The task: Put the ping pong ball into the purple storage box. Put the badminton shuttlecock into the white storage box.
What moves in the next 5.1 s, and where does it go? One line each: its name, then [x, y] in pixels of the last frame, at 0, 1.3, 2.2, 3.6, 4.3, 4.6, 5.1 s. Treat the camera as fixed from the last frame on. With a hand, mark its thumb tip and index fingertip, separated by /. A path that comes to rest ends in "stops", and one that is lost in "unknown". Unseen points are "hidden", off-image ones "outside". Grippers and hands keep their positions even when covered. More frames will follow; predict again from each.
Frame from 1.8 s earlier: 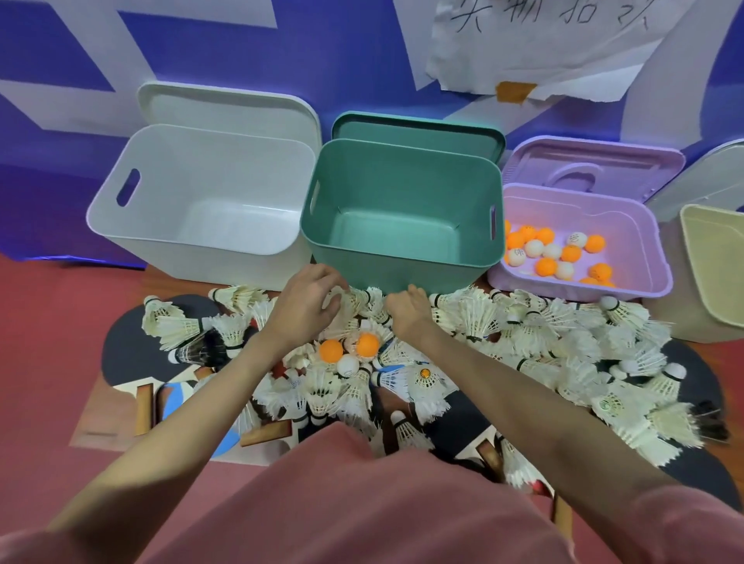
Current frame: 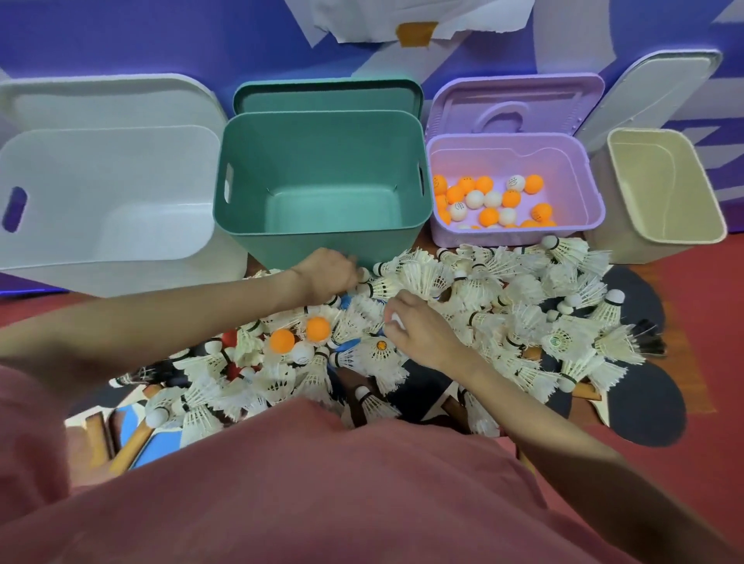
orange ping pong ball: [281, 341] [278, 341] [413, 249] hidden hidden hidden hidden
orange ping pong ball: [317, 329] [327, 313] [504, 248] hidden hidden hidden hidden
white ping pong ball: [302, 352] [302, 352] [302, 352] [302, 352] [311, 340] [315, 334] [323, 324]
white ping pong ball: [398, 320] hidden [510, 269] hidden hidden hidden hidden
left hand: [339, 280]/[349, 275] [285, 344]/[264, 328] [424, 263]/[401, 250] [376, 243]/[385, 228] [233, 419]/[236, 405] [233, 427]/[237, 413] [238, 419]/[244, 406]
right hand: [389, 324]/[390, 322] [327, 323]/[323, 300] [494, 252]/[502, 240] [484, 266]/[481, 252] [323, 373]/[297, 353] [304, 352]/[289, 349] [314, 339]/[318, 317]

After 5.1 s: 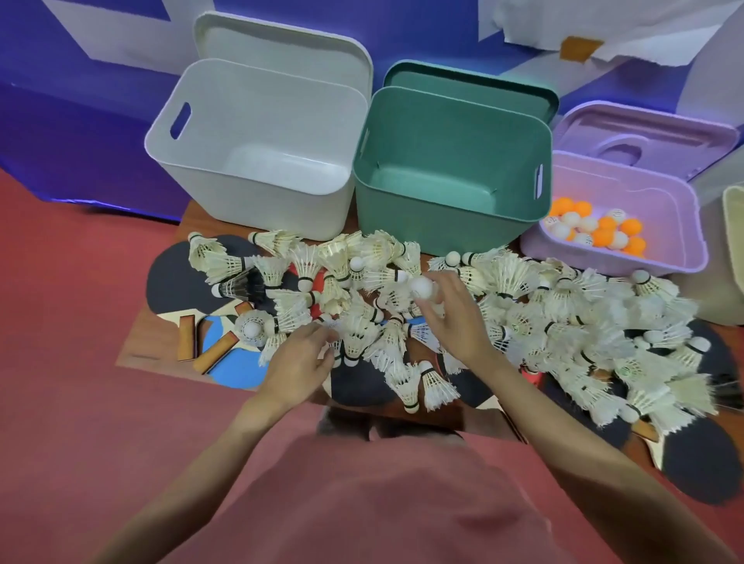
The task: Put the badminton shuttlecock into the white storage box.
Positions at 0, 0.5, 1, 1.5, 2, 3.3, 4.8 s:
white ping pong ball: [422, 287] [601, 243] [574, 224] hidden hidden hidden hidden
long stack of white shuttlecocks: hidden hidden hidden hidden [465, 325] [462, 319] [432, 329]
left hand: [329, 348]/[336, 339] [401, 322]/[407, 312] [422, 323]/[427, 313] [445, 327]/[448, 309] [460, 339]/[457, 321] [466, 345]/[473, 308] [444, 363]/[440, 325]
right hand: [417, 296]/[424, 278] [597, 243]/[613, 246] [580, 224]/[586, 221] [526, 306]/[529, 298] [497, 310]/[487, 309] [475, 327]/[467, 327] [448, 341]/[442, 336]

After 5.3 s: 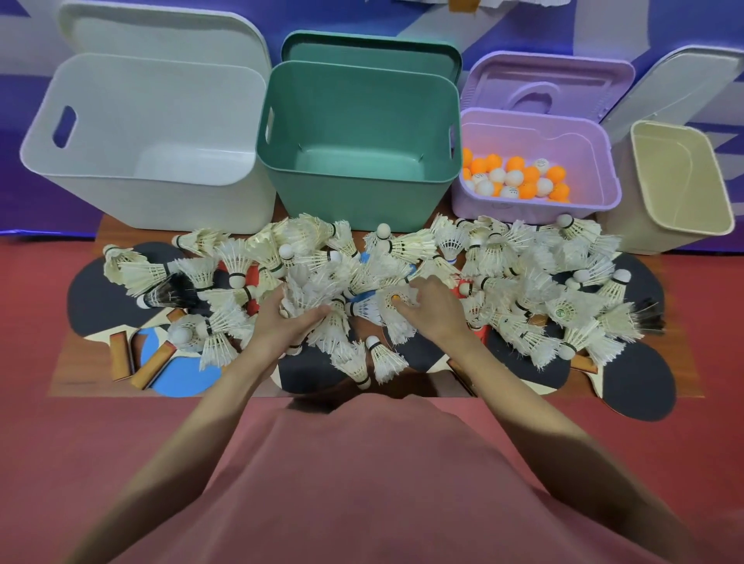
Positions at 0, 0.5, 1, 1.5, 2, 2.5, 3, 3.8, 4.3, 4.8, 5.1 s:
long stack of white shuttlecocks: [306, 294] [316, 284] [306, 284] [309, 282] [340, 285] [319, 287] [300, 298] [288, 306] [312, 283] [339, 267] [337, 279]
white shuttlecock with orange center: [395, 301] [395, 301] [395, 301] [391, 290] [364, 258] [343, 270] hidden hidden hidden hidden hidden
white shuttlecock: hidden hidden hidden hidden hidden hidden [395, 322] [341, 271] [321, 262] hidden hidden
left hand: [330, 309]/[316, 285] [336, 304]/[322, 279] [325, 310]/[307, 276] [327, 307]/[312, 277] [361, 315]/[344, 274] [338, 299]/[323, 273] [318, 296]/[294, 275] [309, 336]/[290, 293] [329, 320]/[312, 271] [363, 292]/[331, 258] [363, 309]/[334, 278]
right hand: [396, 298]/[412, 288] [404, 292]/[410, 291] [413, 268]/[409, 270] [404, 273]/[406, 287] [369, 253]/[373, 274] [356, 259]/[364, 286] [380, 300]/[389, 310] [342, 282]/[339, 254] [322, 292]/[319, 303] [397, 231]/[374, 234] [412, 332]/[399, 310]

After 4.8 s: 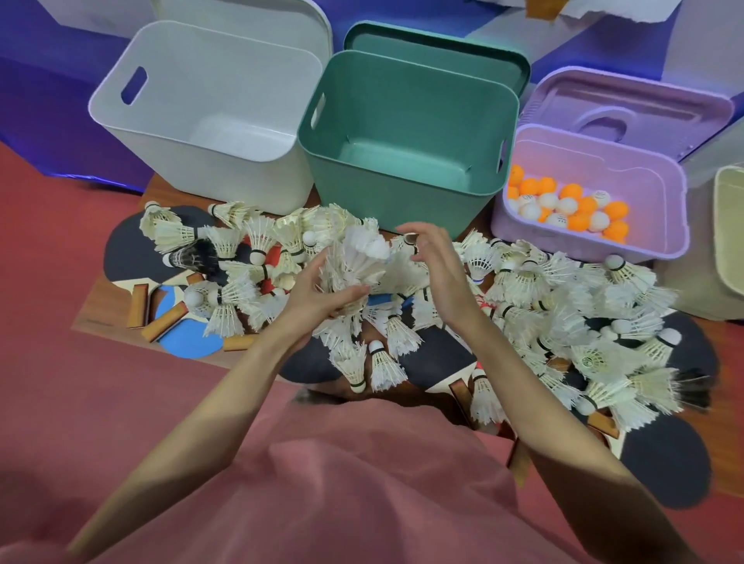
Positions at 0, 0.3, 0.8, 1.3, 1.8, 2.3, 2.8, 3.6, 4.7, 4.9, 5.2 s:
long stack of white shuttlecocks: [352, 263] [349, 275] [348, 264] [287, 261] [267, 264] [258, 266] [286, 268] [330, 271] [324, 270] [310, 254] [305, 234]
white shuttlecock: [401, 336] [401, 336] [420, 294] [302, 253] hidden hidden hidden hidden hidden hidden hidden
white plastic shuttlecock with dark band: hidden hidden [382, 315] [382, 315] [385, 315] [397, 260] [359, 258] hidden hidden hidden hidden
white plastic shuttlecock: hidden hidden hidden [442, 324] [442, 324] hidden hidden [452, 332] [358, 258] [335, 241] hidden
left hand: [370, 293]/[348, 253] [367, 311]/[348, 273] [357, 296]/[346, 254] [286, 292]/[292, 242] [247, 303]/[272, 258] [240, 299]/[264, 250] [279, 301]/[292, 255] [305, 320]/[324, 274] [299, 317]/[315, 272] [285, 300]/[304, 259] [277, 287]/[292, 250]
right hand: [417, 237]/[393, 236] [418, 346]/[410, 320] [435, 282]/[431, 285] [319, 251]/[324, 243] [384, 318]/[389, 317] [383, 268]/[379, 268] [348, 275]/[344, 277] [458, 341]/[476, 327] [394, 271]/[394, 264] [364, 263]/[369, 254] [400, 236]/[390, 227]

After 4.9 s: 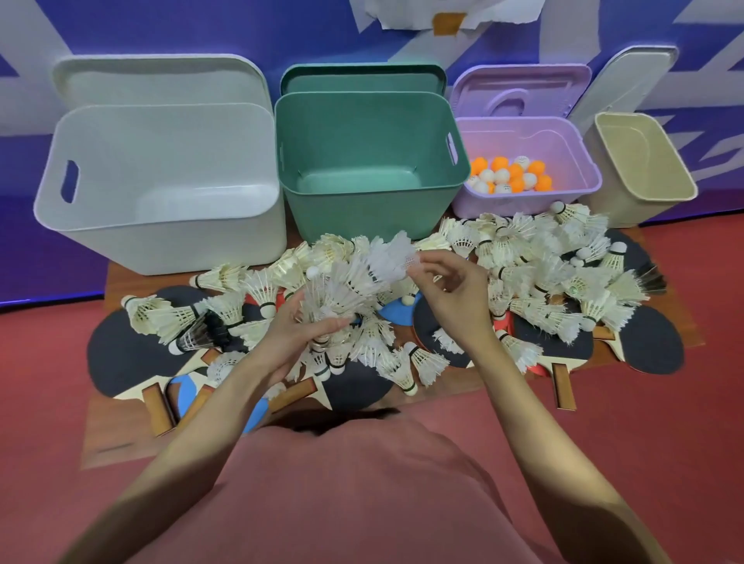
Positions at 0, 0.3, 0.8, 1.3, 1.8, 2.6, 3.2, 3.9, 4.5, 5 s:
long stack of white shuttlecocks: [355, 280] [342, 265] [344, 247] [329, 259] [291, 269] [198, 289] [181, 272] [141, 140] [182, 211] [199, 240]
white plastic shuttlecock with blue band: hidden hidden [459, 241] [443, 203] [326, 225] hidden hidden hidden hidden hidden
white plastic shuttlecock: hidden hidden hidden hidden hidden [302, 346] [306, 251] [220, 119] hidden hidden
left hand: [349, 329]/[342, 289] [340, 320]/[328, 284] [340, 299]/[327, 269] [326, 310]/[320, 278] [289, 335]/[292, 302] [179, 363]/[210, 324] [158, 342]/[194, 305] [93, 194]/[86, 147] [163, 224]/[161, 200] [182, 248]/[188, 227]
right hand: [410, 270]/[411, 260] [436, 235]/[425, 231] [470, 256]/[463, 252] [459, 213]/[453, 211] [345, 234]/[333, 223] [303, 351]/[304, 327] [317, 253]/[316, 259] [228, 142]/[228, 85] [239, 198]/[236, 188] [263, 238]/[268, 228]

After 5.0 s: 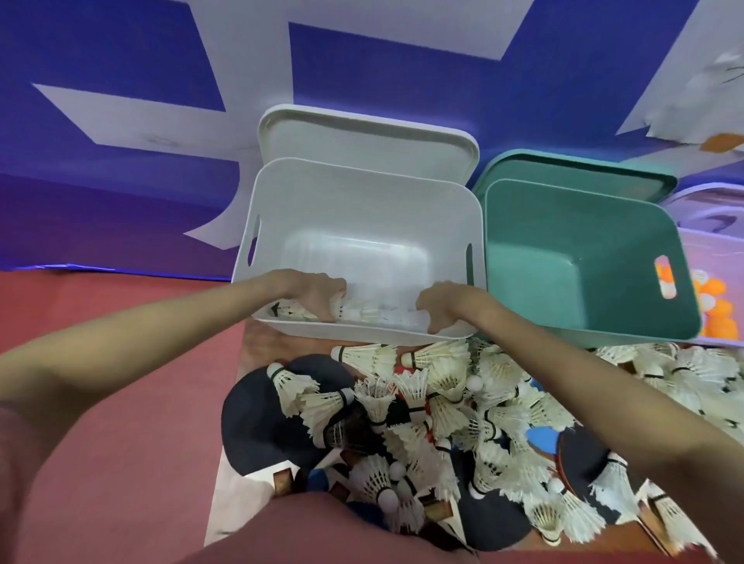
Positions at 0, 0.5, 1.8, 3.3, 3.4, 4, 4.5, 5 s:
short stack of feather shuttlecocks: [291, 386] [291, 386] [299, 392] [328, 412] [337, 418] [326, 430] [320, 437] [327, 412]
white feather shuttlecock: [324, 407] [324, 407] [315, 409] [343, 394] [347, 397] hidden hidden hidden
nested white feather shuttlecocks: [366, 358] [366, 358] [366, 358] hidden hidden [366, 357] [352, 351] [394, 364]
left hand: [342, 325]/[342, 291] [313, 318]/[333, 294] [282, 403]/[298, 378] [350, 443]/[330, 398] [364, 453]/[341, 400] [356, 462]/[325, 420] [353, 472]/[320, 423] [336, 444]/[320, 403]
right hand: [425, 328]/[424, 310] [429, 322]/[413, 303] [350, 417]/[308, 399] [355, 444]/[341, 434] [362, 447]/[351, 436] [406, 377]/[400, 346] [359, 363]/[366, 346] [418, 405]/[443, 362]

